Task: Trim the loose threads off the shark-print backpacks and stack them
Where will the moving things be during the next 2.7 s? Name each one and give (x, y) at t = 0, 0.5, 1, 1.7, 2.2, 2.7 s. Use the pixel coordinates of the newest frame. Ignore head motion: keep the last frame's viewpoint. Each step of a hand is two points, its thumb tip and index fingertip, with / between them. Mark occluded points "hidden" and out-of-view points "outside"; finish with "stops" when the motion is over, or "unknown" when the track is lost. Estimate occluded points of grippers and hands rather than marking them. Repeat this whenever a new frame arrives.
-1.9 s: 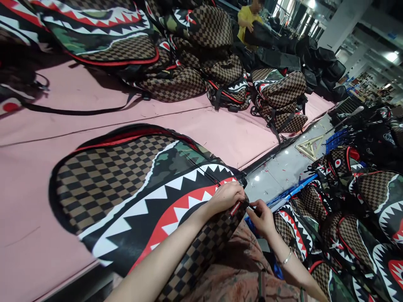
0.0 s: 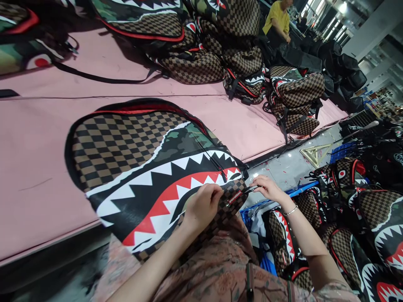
shark-print checkered backpack: (156, 176) (155, 177) (155, 176) (186, 161) (185, 160) (154, 178)
left hand: (221, 191)/(220, 196) (212, 196)/(211, 200) (209, 197)/(208, 200) (207, 196)/(211, 199) unknown
right hand: (253, 190)/(250, 188) (252, 190)/(249, 188) (249, 191)/(246, 190) (240, 191)/(237, 183) (246, 190)/(242, 183) (249, 215)/(244, 220)

